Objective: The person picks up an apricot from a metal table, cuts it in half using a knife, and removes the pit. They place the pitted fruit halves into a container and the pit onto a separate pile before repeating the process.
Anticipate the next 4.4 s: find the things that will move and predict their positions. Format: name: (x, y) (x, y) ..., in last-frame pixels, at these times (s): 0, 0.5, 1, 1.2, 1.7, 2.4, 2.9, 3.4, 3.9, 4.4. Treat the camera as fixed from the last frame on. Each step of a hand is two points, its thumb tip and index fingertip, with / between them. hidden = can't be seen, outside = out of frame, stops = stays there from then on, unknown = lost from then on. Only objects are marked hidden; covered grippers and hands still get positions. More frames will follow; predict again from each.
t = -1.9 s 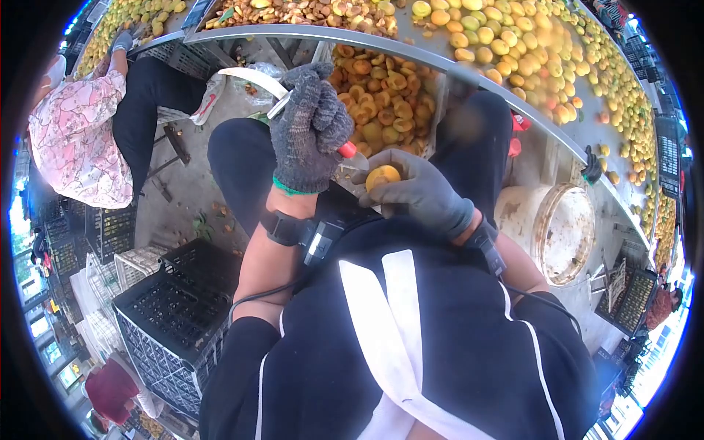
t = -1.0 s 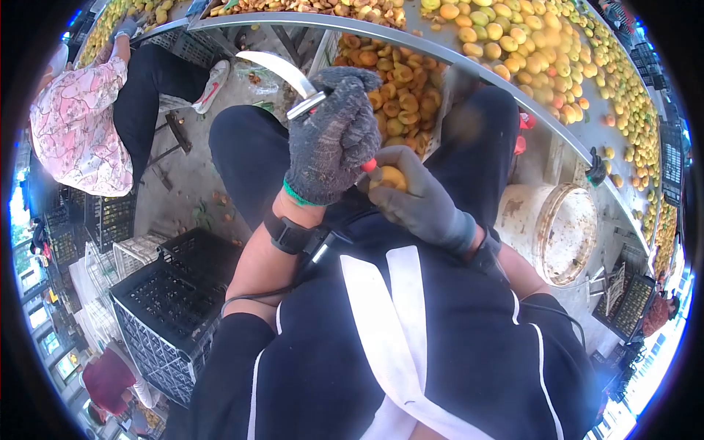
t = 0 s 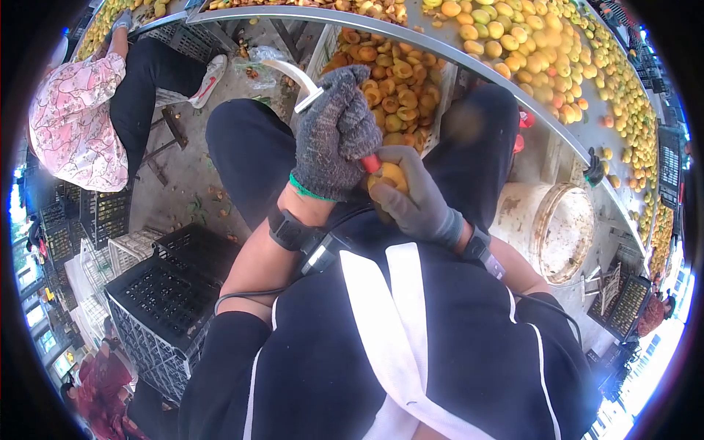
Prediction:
red-handled curved knife: (317, 97) (316, 61) (271, 67) (271, 68) (322, 71) (359, 85) (397, 102) (409, 159) (408, 174) (410, 179)
apricot half: (387, 180) (402, 143) (382, 104) hidden hidden hidden hidden hidden hidden hidden
yellow-orange apricot: hidden hidden hidden hidden outside (401, 99) (437, 125) (440, 159) (443, 165) (445, 171)
left hand: (348, 82)/(363, 73) (335, 44)/(347, 38) (280, 46)/(292, 37) (286, 50)/(296, 49) (346, 70)/(347, 73) (383, 110)/(377, 97) (397, 139)/(396, 127) (406, 192)/(401, 159) (406, 205)/(396, 182) (395, 206)/(397, 171)
right hand: (374, 193)/(375, 162) (394, 146)/(385, 132) (387, 97)/(379, 99) (416, 82)/(406, 82) outside (392, 85)/(381, 83) (424, 147)/(415, 101) (419, 189)/(417, 138) (422, 184)/(416, 159) (427, 192)/(421, 159)

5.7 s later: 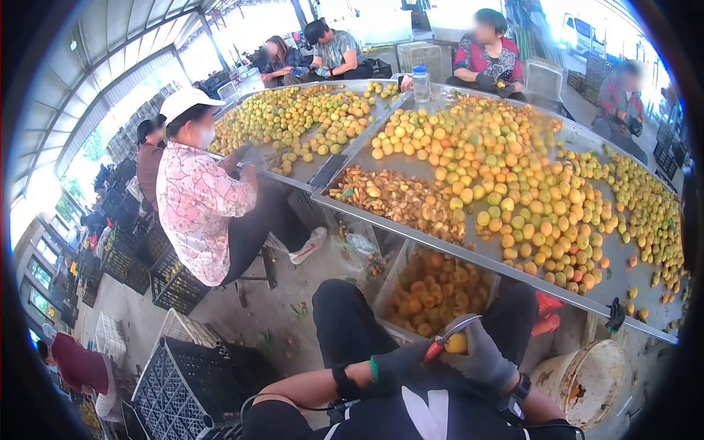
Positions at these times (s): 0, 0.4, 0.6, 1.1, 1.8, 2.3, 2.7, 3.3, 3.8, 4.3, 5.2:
red-handled curved knife: (441, 341) (422, 319) (402, 289) (440, 327) (437, 338) (437, 342) (434, 345) (436, 342) (444, 338) (449, 320) (445, 322)
yellow-orange apricot: (456, 343) (463, 335) (470, 308) (479, 318) (477, 324) (475, 325) (471, 329) (466, 329) (471, 326) (468, 312) (462, 312)
left hand: (441, 369)/(445, 354) (439, 347)/(439, 335) (420, 316)/(422, 308) (438, 343)/(440, 324) (435, 351)/(434, 345) (433, 353)/(434, 346) (436, 360)/(436, 347) (442, 354)/(440, 339) (450, 349)/(442, 331) (456, 336)/(451, 320) (445, 332)/(441, 316)
right hand: (443, 361)/(450, 334) (454, 345)/(454, 325) (479, 313)/(474, 292) (465, 334)/(476, 298) (464, 340)/(470, 312) (461, 343)/(468, 313) (458, 345)/(467, 318) (451, 341)/(461, 314) (458, 337)/(463, 310) (464, 320)/(460, 297) (469, 314)/(456, 301)

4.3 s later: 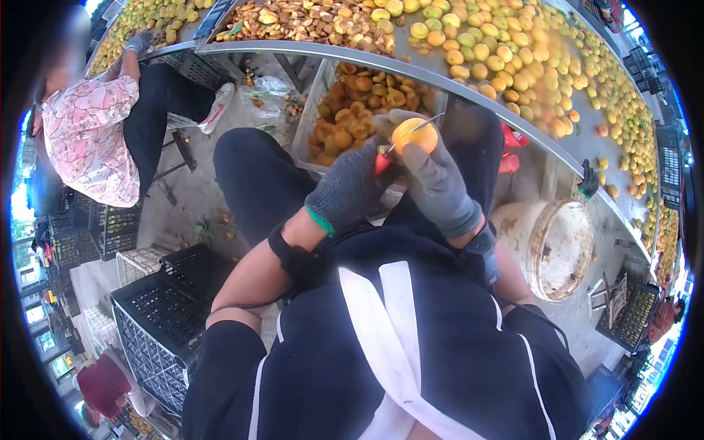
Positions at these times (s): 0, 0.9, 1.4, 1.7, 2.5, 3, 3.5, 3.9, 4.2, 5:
red-handled curved knife: (387, 153) (383, 156) (379, 153) (372, 155) (370, 164) (373, 162) (375, 157) (372, 161) (375, 165) (375, 173)
yellow-orange apricot: (415, 137) (404, 139) (399, 137) (391, 138) (391, 147) (391, 150) (388, 142) (387, 147) (388, 152) (392, 159)
left hand: (401, 175)/(390, 153) (384, 170)/(374, 148) (377, 168)/(370, 143) (368, 163)/(363, 140) (376, 173)/(374, 154) (376, 177)/(370, 161) (388, 176)/(386, 166) (374, 177)/(365, 164) (378, 181)/(372, 168) (383, 195)/(381, 177)
right hand: (411, 151)/(398, 116) (417, 142)/(394, 124) (401, 144)/(392, 121) (406, 140)/(381, 126) (391, 150)/(377, 134) (394, 146)/(381, 134) (397, 137)/(383, 130) (396, 142)/(378, 136) (394, 143)/(380, 138) (378, 171)/(389, 146)

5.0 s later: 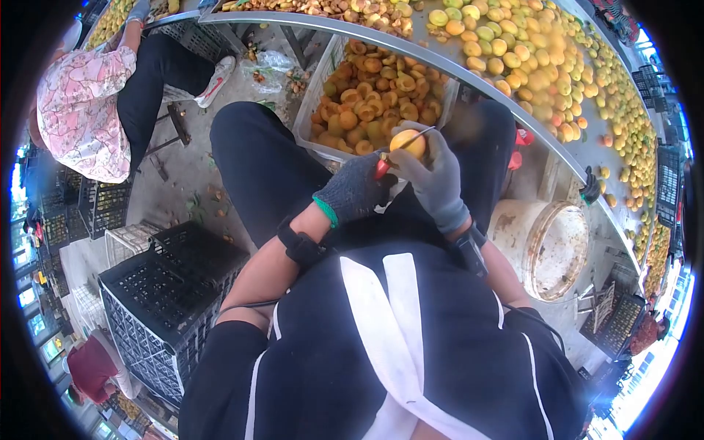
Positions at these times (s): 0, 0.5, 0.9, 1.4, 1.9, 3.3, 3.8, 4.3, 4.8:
red-handled curved knife: (386, 157) (378, 153) (385, 162) (362, 118) (352, 95) (310, 101) (305, 104) (304, 98) (337, 89)
yellow-orange apricot: (408, 145) (399, 143) (403, 154) (411, 147) (376, 200) (393, 180) (390, 184) (388, 194) (393, 179)
left hand: (392, 181)/(391, 162) (370, 170)/(373, 125) (387, 176)/(394, 125) (382, 138)/(372, 114) (382, 104)/(403, 87) (331, 78)/(362, 88) (326, 84)/(355, 95) (314, 80)/(334, 92) (361, 70)/(392, 85)
right hand: (393, 157)/(405, 131) (387, 155)/(397, 134) (387, 170)/(398, 144) (420, 161)/(409, 122) (384, 163)/(355, 171) (404, 169)/(375, 153) (404, 173)/(372, 158) (407, 181)/(378, 170) (402, 165)/(383, 159)

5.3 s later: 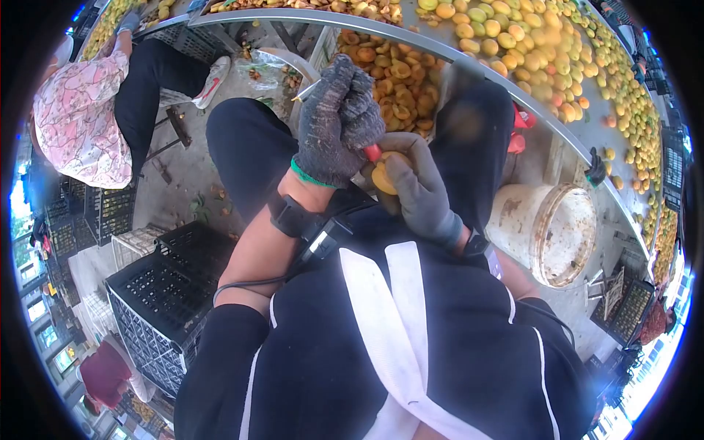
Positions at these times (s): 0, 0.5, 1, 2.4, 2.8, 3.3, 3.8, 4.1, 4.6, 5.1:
red-handled curved knife: (322, 86) (328, 85) (273, 71) (259, 68) (258, 70) (254, 72) (264, 68) (267, 67) (263, 71) (261, 71)
yellow-orange apricot: (388, 174) (385, 181) (426, 131) hidden hidden hidden hidden hidden hidden hidden
left hand: (339, 63)/(361, 84) (341, 60)/(356, 78) (266, 44)/(278, 54) (270, 51)/(281, 59) (267, 52)/(277, 62) (264, 54)/(275, 62) (278, 53)/(288, 60) (280, 53)/(290, 61) (277, 55)/(285, 64) (275, 55)/(284, 64)
right hand: (394, 159)/(379, 150) (395, 171)/(382, 161) (429, 123)/(419, 110) (358, 115)/(354, 112) (362, 113)/(358, 110) (359, 117)/(354, 118) (356, 113)/(346, 105) (358, 114)/(353, 109) (346, 111)/(349, 111) (352, 111)/(348, 108)

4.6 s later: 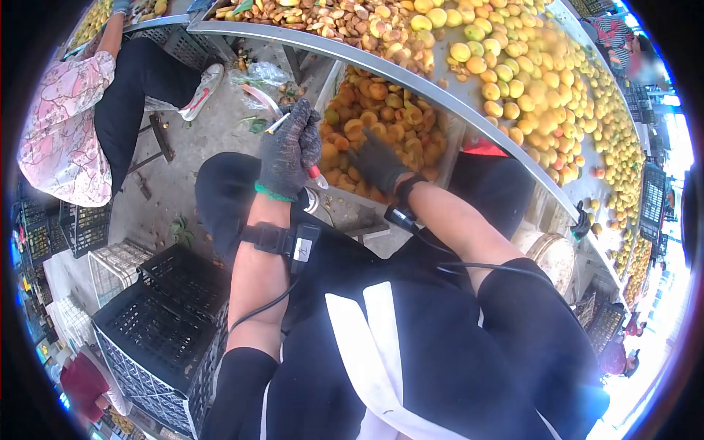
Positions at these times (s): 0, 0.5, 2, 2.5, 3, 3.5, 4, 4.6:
red-handled curved knife: (285, 122) (283, 122) (278, 116) (255, 101) (246, 129) (227, 138) (252, 153) (366, 166)
white plastic crate of apricot halves: (383, 134) (383, 134) (383, 134) (381, 137) (385, 133) (374, 147) (378, 152) (394, 158)
left hand: (304, 105)/(313, 117) (302, 105)/(311, 118) (300, 102)/(306, 109) (276, 83)/(286, 95) (265, 110)/(274, 122) (246, 117)/(251, 130) (277, 139)/(281, 153) (385, 176)/(375, 181)
right hand: (356, 159)/(357, 157) (363, 161)/(358, 154) (382, 105)/(378, 107) (358, 208)/(370, 185) (358, 207)/(363, 199) (336, 232)/(352, 223) (339, 231)/(353, 218) (493, 76)/(493, 64)

